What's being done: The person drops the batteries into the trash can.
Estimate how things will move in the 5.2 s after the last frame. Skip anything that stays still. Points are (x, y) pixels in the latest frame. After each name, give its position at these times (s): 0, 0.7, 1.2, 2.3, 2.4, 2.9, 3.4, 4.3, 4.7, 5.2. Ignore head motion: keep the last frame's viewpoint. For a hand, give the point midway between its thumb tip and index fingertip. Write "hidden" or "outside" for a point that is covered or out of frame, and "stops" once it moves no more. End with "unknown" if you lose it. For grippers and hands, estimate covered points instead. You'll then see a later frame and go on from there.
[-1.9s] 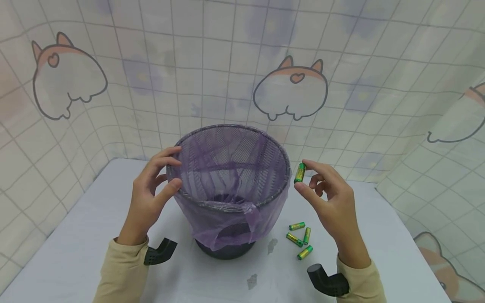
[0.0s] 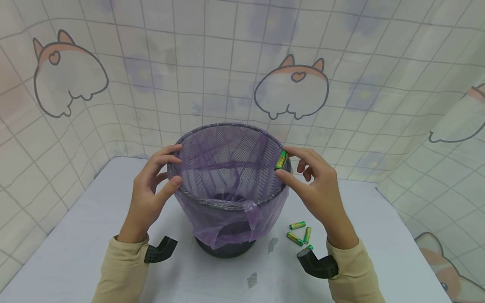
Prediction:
green and yellow battery: (282, 160) (274, 161) (271, 162) hidden hidden hidden hidden hidden hidden hidden
right hand: (279, 162) (272, 162) (270, 163) (280, 164) (281, 164) (286, 166) (290, 167) (296, 174) (298, 177) (302, 181)

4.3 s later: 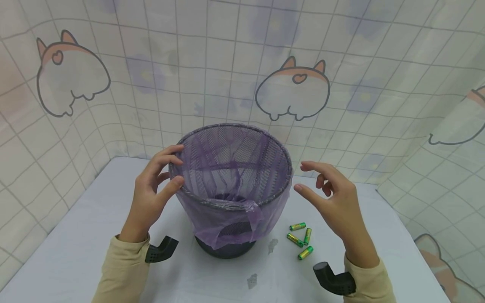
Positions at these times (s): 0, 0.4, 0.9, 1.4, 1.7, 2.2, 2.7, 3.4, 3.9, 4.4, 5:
right hand: (297, 175) (299, 178) (303, 182) (305, 186) (306, 187) (309, 191) (313, 195) (316, 202) (319, 205) (319, 209) (318, 212)

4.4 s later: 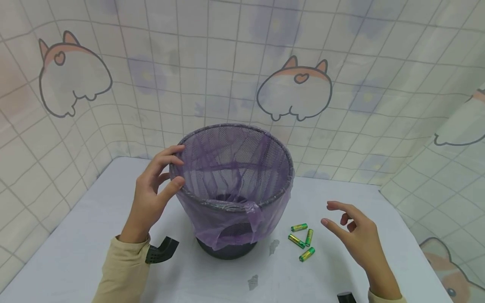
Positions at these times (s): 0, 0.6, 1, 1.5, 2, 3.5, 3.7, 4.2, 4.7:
right hand: (321, 209) (319, 212) (318, 214) (315, 215) (312, 218) (300, 229) (300, 228) (305, 230) (304, 232)

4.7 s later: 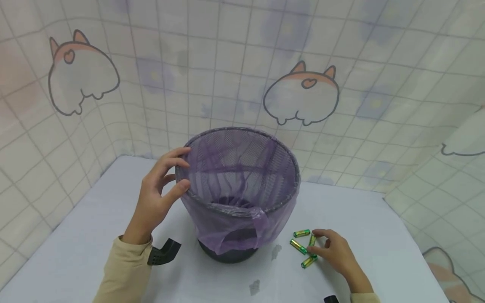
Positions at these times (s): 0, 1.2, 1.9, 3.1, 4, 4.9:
green and yellow battery: (312, 241) (312, 243) (313, 236) (315, 226) (316, 223) (318, 211)
right hand: (307, 237) (305, 238) (308, 231) (310, 222) (312, 220) (315, 210)

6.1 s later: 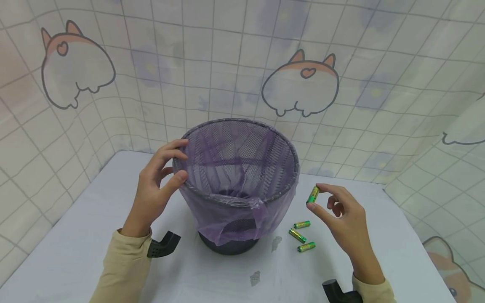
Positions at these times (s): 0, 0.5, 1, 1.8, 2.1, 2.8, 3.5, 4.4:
green and yellow battery: (313, 194) (312, 191) (311, 189) (311, 183) (309, 180) (303, 174) (295, 171) hidden
right hand: (309, 194) (309, 192) (309, 190) (307, 184) (306, 183) (300, 176) (291, 172) (290, 174)

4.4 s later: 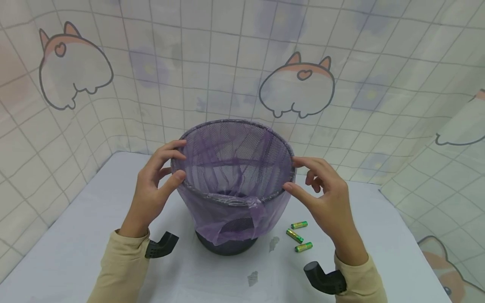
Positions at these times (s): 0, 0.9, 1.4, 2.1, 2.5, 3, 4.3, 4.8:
right hand: (287, 174) (296, 178) (299, 181) (303, 188) (303, 191) (306, 194) (307, 203) (310, 207)

